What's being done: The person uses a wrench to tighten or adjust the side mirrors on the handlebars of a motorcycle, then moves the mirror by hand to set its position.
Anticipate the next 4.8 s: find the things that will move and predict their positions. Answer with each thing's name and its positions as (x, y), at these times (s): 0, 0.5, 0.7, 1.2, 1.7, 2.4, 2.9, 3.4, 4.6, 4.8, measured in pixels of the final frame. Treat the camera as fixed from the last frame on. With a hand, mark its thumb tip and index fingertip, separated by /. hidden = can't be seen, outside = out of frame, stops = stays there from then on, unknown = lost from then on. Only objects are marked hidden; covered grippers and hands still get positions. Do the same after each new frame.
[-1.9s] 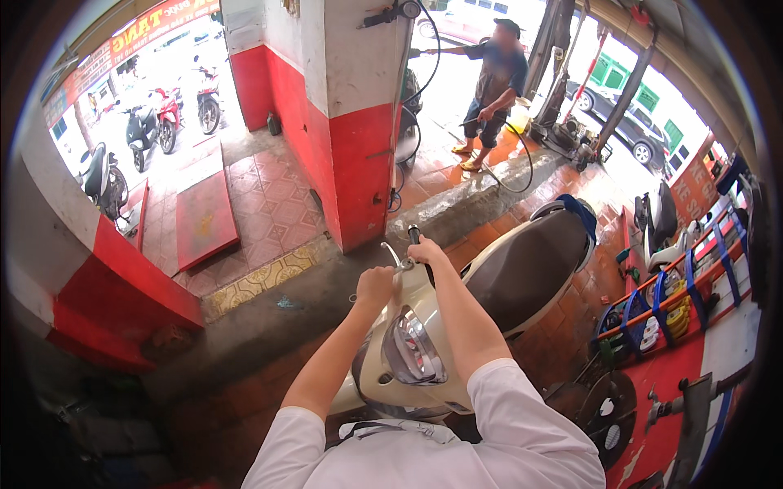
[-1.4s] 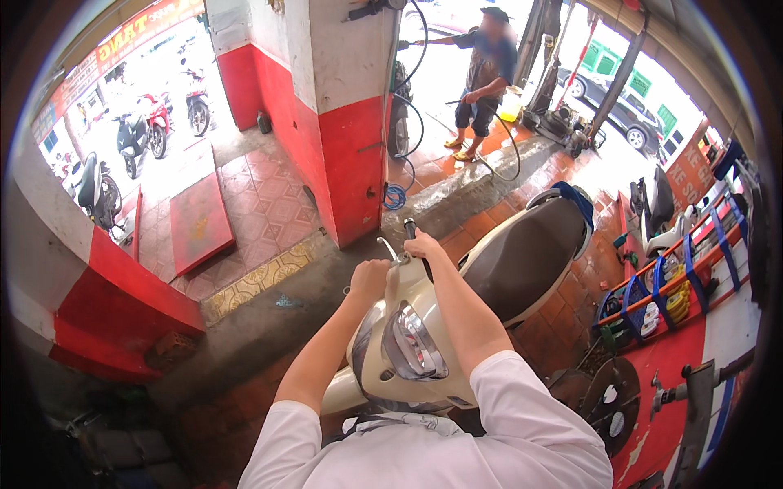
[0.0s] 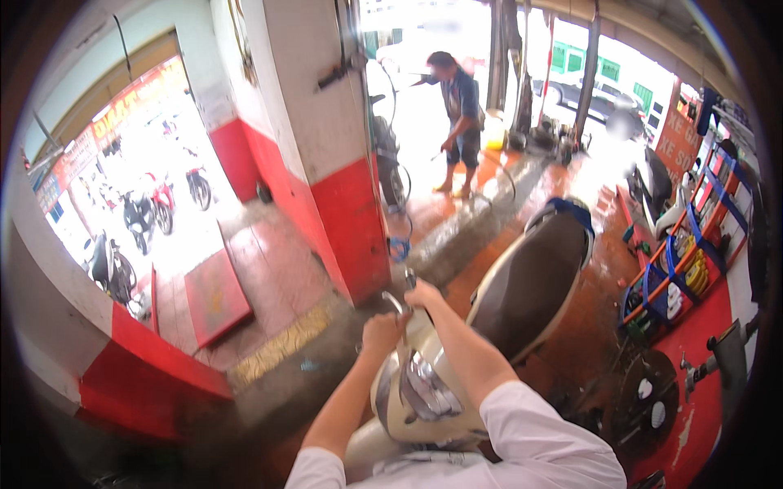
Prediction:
silver open-end wrench: (404, 313) (371, 309) (443, 365) (537, 441) (579, 478) outside (544, 464) (593, 460) (613, 433) (618, 434)
left hand: (403, 318)/(386, 330) (367, 307)/(377, 307) (442, 367)/(451, 365) (544, 429)/(544, 434) (585, 466)/(582, 470) (589, 450)/(605, 462) (531, 429)/(564, 438) (591, 430)/(600, 453) (605, 442)/(597, 445) (607, 441)/(603, 444)
right hand: (402, 299)/(407, 291) (391, 327)/(385, 302) (449, 399)/(449, 377) (529, 467)/(526, 461) outside outside (545, 480)/(536, 485) (590, 475)/(580, 479) (599, 467)/(595, 465) (621, 461)/(619, 459)

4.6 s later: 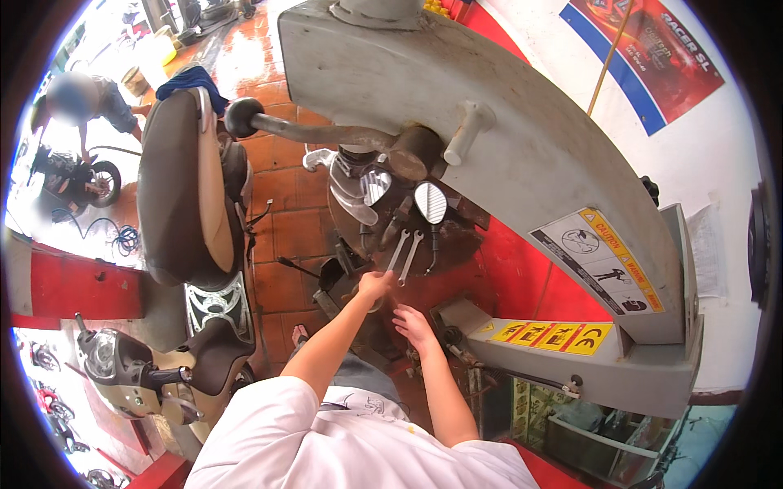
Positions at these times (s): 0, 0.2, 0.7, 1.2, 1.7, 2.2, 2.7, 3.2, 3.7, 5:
silver open-end wrench: (396, 253) (404, 252) (379, 258) (321, 286) (196, 396) (151, 444) (134, 411) (115, 367) (119, 354) (116, 364)
black oval side mirror: (431, 204) (431, 204) (434, 204) (402, 258) (236, 405) (103, 340) (99, 327) (83, 323) (79, 342) (136, 439)
left hand: (391, 272)/(388, 277) (393, 270)/(392, 273) (361, 289)/(363, 289) (314, 322)/(320, 323) (215, 427)/(218, 420) (181, 457)/(170, 452) (160, 421)/(146, 416) (133, 380)/(134, 384) (126, 372)/(137, 369) (126, 384)/(140, 384)
right hand: (401, 308)/(399, 304) (431, 287)/(429, 282) (433, 234)/(442, 236) (396, 292)/(385, 298) (233, 401)/(231, 405) (109, 376)/(112, 379) (109, 359)/(124, 367) (102, 365)/(104, 352) (105, 374)/(101, 361) (123, 416)/(130, 417)

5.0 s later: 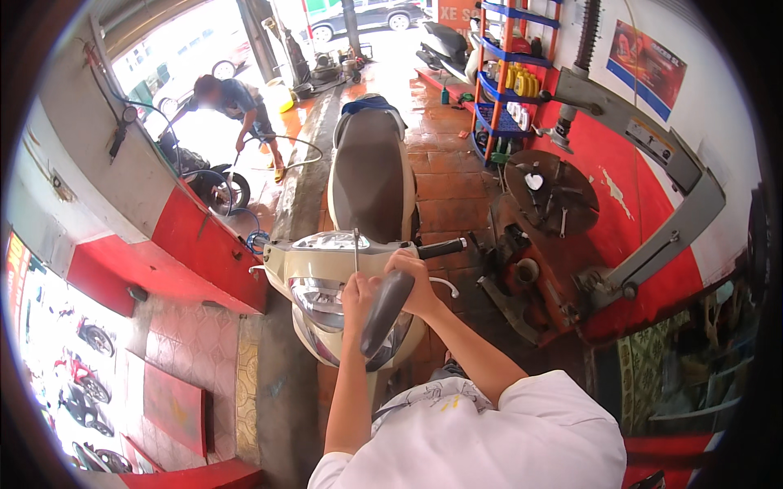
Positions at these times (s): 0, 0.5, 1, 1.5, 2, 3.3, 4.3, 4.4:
silver open-end wrench: (356, 253) (357, 254) (358, 254) (358, 254) (361, 254) (365, 259) (364, 260) (364, 268)
black oval side mirror: (387, 308) (414, 310) (398, 302) (436, 310) (488, 253) (343, 206) (336, 223) (345, 260)
right hand: (376, 281)/(393, 278) (379, 277)/(399, 276) (377, 265)/(393, 268) (391, 271)/(410, 275) (430, 247)/(443, 255) (362, 231)/(371, 206) (365, 246)/(377, 238) (368, 260)/(380, 253)

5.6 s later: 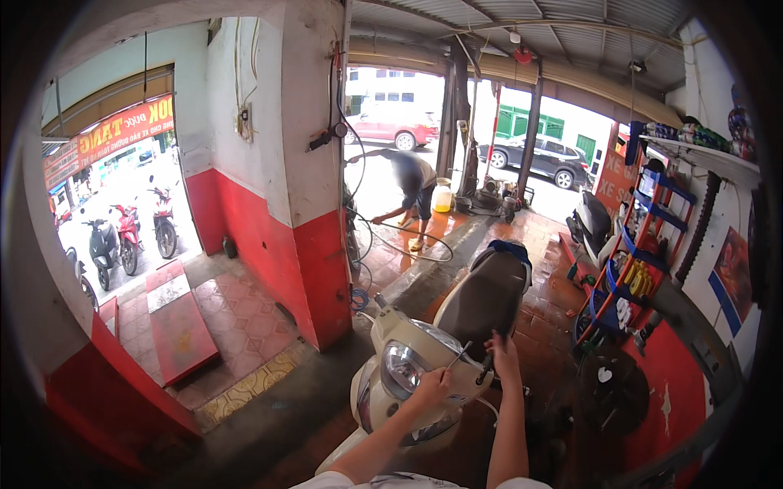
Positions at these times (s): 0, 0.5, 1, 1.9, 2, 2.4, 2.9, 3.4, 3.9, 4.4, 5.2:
silver open-end wrench: (456, 358) (453, 358) (452, 357) (456, 358) (455, 357) (453, 359) (452, 357) (452, 358) (458, 374) stops
black oval side mirror: (502, 320) (544, 374) (479, 396) (550, 365) (532, 331) (487, 405) (503, 314) (508, 311) (547, 373) (547, 365) (547, 366)
left hand: (448, 371)/(448, 374) (444, 371)/(443, 377) (445, 372)/(446, 373) (445, 372)/(443, 379) (445, 371)/(443, 379) (443, 374)/(442, 379) (443, 373)/(443, 377) (443, 372)/(441, 380) (438, 377)/(434, 383) (442, 373)/(437, 374) (446, 383)/(438, 385)
right hand: (494, 337)/(491, 339) (509, 364)/(510, 358) (472, 373)/(479, 369) (511, 359)/(506, 361) (504, 342)/(500, 345) (470, 381)/(480, 378) (482, 337)/(494, 337) (488, 331)/(495, 344) (506, 360)/(511, 376) stops

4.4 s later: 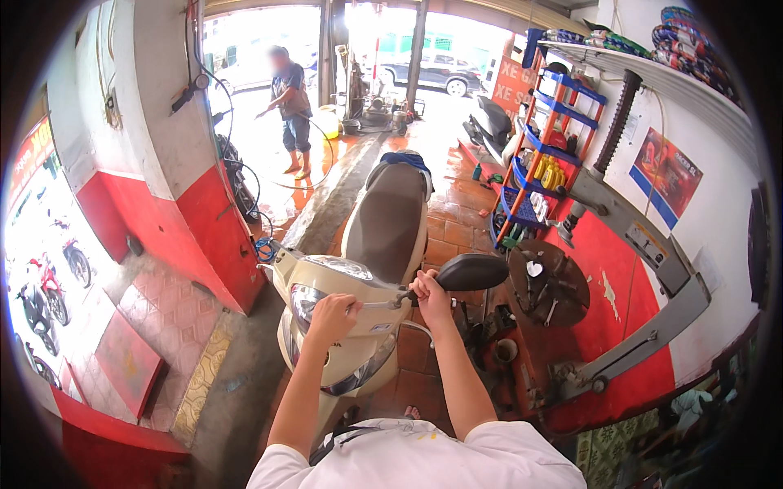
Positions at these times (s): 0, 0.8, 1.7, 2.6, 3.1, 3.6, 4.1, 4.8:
silver open-end wrench: (377, 304) (380, 306) (382, 297) (380, 300) (388, 293) (385, 301) (386, 300) (386, 309)
left hand: (358, 305)/(354, 308) (366, 315)/(360, 318) (370, 299)/(374, 292) (365, 304)/(370, 297) (367, 293)/(377, 292) (374, 307)/(378, 302) (376, 304)/(379, 297) (380, 319)/(380, 311)

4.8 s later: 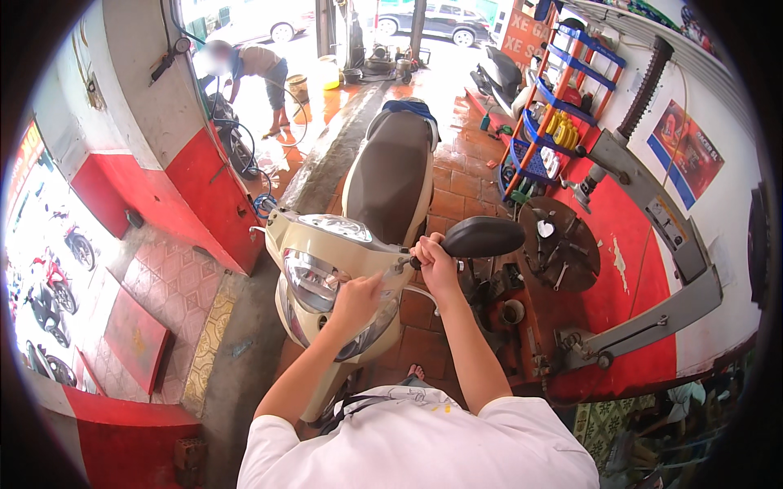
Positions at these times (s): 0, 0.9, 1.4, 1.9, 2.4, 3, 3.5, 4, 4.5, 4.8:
silver open-end wrench: (388, 274) (386, 264) (388, 265) (386, 264) (394, 276) (387, 266) (390, 260) (394, 257) (389, 264) (388, 266)
left hand: (381, 285)/(381, 275) (374, 268)/(378, 260) (375, 274)/(384, 265) (377, 272)/(382, 267) (394, 286)/(392, 275) (374, 271)/(384, 260) (368, 265)/(388, 258) (374, 262)/(395, 258) (385, 269)/(381, 263) (386, 269)/(376, 265)

